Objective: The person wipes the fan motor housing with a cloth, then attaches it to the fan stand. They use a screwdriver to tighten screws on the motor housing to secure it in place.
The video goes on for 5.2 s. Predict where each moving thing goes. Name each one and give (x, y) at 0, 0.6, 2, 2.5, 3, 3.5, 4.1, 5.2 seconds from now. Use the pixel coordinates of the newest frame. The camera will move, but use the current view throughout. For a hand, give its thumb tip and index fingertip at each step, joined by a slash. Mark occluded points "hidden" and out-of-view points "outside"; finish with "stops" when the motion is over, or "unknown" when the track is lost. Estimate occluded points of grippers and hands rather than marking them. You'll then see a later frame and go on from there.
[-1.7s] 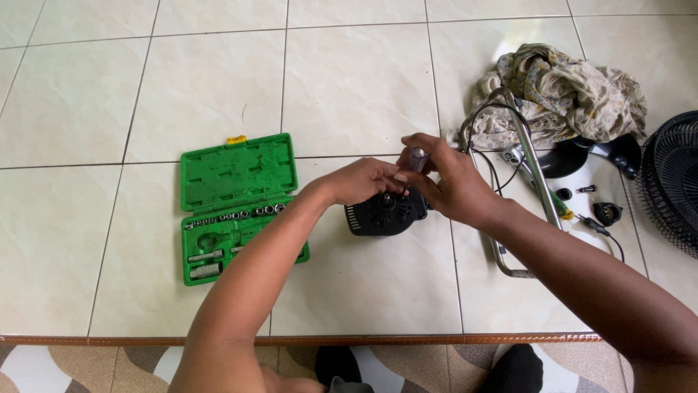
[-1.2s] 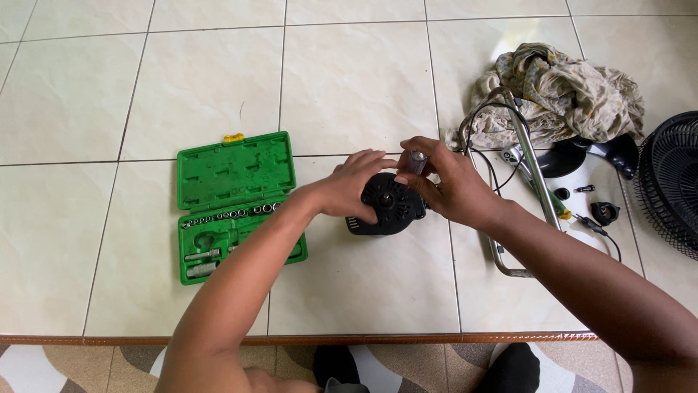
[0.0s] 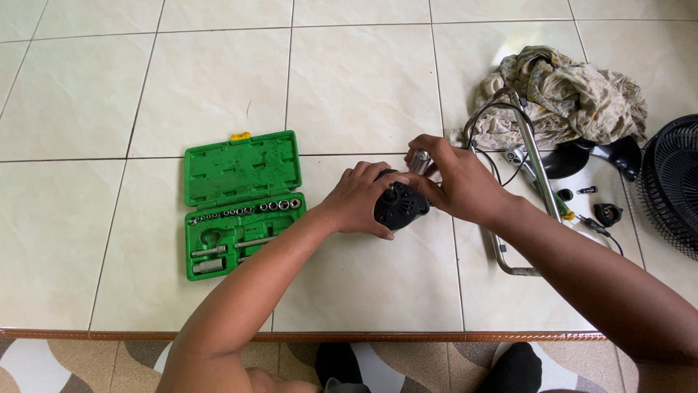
clear-handled screwdriver with red collar: (417, 167) (423, 168) (412, 179) (412, 179) (413, 178) (419, 178) (414, 183) (410, 184)
right hand: (406, 180)/(416, 148) (416, 174)/(430, 157) (403, 178)/(400, 153) (408, 183)/(395, 155) (408, 185)/(400, 162) (410, 184)/(406, 159) (410, 183)/(416, 155) (402, 176)/(420, 160)

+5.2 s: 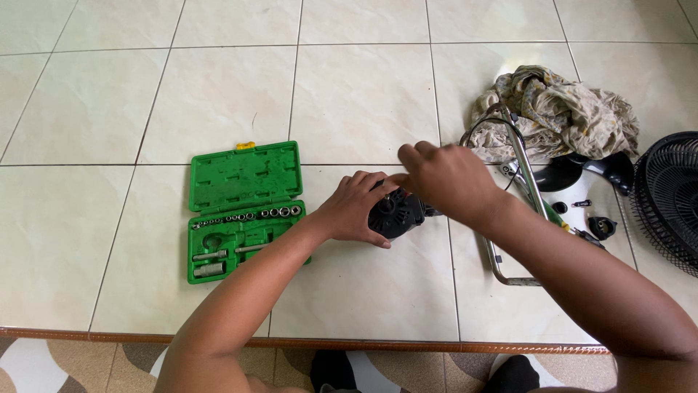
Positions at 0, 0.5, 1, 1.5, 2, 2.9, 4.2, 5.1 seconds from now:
black fan motor with chrome stand: (395, 214) (395, 213) (392, 213) (394, 216) (396, 212) (393, 210) (390, 208) (377, 198)
clear-handled screwdriver with red collar: (406, 190) (408, 189) (413, 181) (411, 182) (410, 183) (409, 176) (426, 163) hidden
left hand: (385, 250)/(396, 185) (384, 250)/(398, 186) (382, 251)/(396, 185) (383, 251)/(397, 187) (382, 251)/(397, 187) (380, 251)/(392, 187) (373, 249)/(388, 184) (367, 226)/(345, 181)
right hand: (398, 183)/(415, 168) (407, 188)/(418, 161) (401, 191)/(401, 157) (409, 185)/(404, 161) (404, 189)/(404, 163) (399, 193)/(412, 162) (424, 174)/(417, 156) (424, 209)/(426, 194)

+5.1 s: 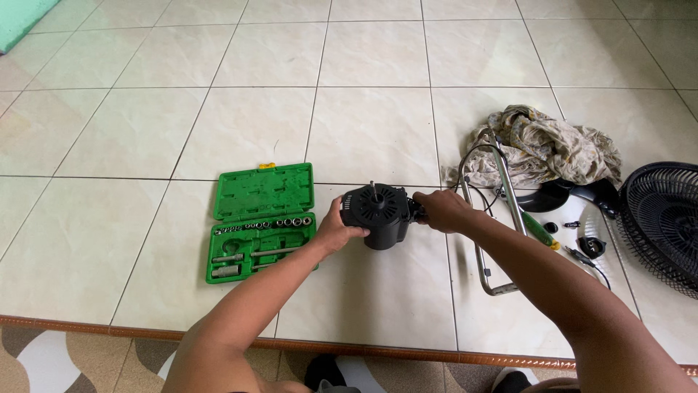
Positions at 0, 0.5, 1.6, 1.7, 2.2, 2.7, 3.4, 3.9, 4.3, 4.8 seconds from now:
black fan motor with chrome stand: (380, 215) (373, 153) (416, 131) (421, 126) (414, 127) (414, 127) (414, 127) (414, 127) (414, 127) (387, 130)
clear-handled screwdriver with red collar: hidden hidden (489, 165) (508, 157) (605, 192) (647, 221) (649, 194) (578, 100) (474, 103) (446, 164)
left hand: (368, 233)/(349, 195) (355, 159)/(334, 109) (447, 140)/(468, 103) (474, 144)/(498, 120) (568, 217)/(570, 211) (572, 235)/(573, 236) (573, 206)/(577, 207) (505, 71)/(502, 66) (368, 145)/(367, 146) (377, 209)/(373, 210)
right hand: (420, 220)/(421, 207) (406, 176)/(418, 163) (490, 148)/(489, 159) (504, 147)/(503, 163) (616, 186)/(608, 191) (661, 218)/(652, 221) (674, 191)/(661, 198) (611, 98)/(597, 103) (477, 102)/(469, 96) (437, 177)/(441, 162)

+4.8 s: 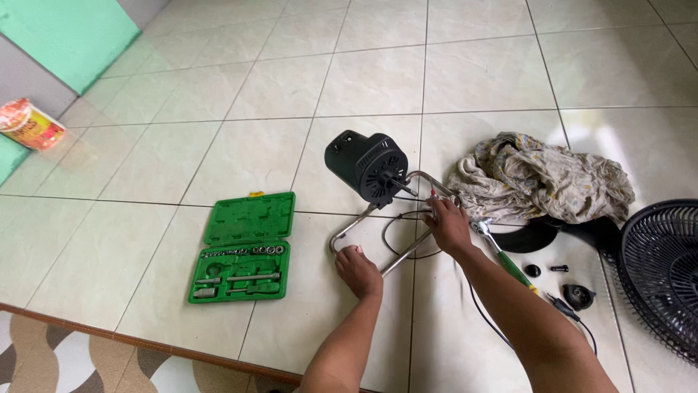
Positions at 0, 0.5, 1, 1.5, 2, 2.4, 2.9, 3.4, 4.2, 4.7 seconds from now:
black fan motor with chrome stand: (369, 168) (379, 178) (371, 182) (365, 175) (365, 179) (375, 183) stops
clear-handled screwdriver with red collar: (435, 202) (444, 195) (385, 138) (381, 133) (390, 140) (423, 159) (382, 162) (373, 183) (406, 270) (400, 241)
left hand: (359, 247)/(357, 248) (350, 245)/(348, 242) (371, 204)/(369, 199) (375, 199)/(370, 190) (377, 203)/(376, 199) (342, 191)/(343, 197) (332, 128)/(335, 119) (331, 149)/(338, 142) (387, 192)/(386, 193) (390, 190)/(392, 180)
right hand: (424, 215)/(431, 200) (429, 201)/(437, 188) (365, 167)/(384, 141) (361, 158)/(378, 145) (362, 155)/(385, 143) (420, 159)/(419, 156) (402, 172)/(398, 161) (392, 194)/(387, 185) (406, 284)/(408, 267) (397, 253)/(400, 238)

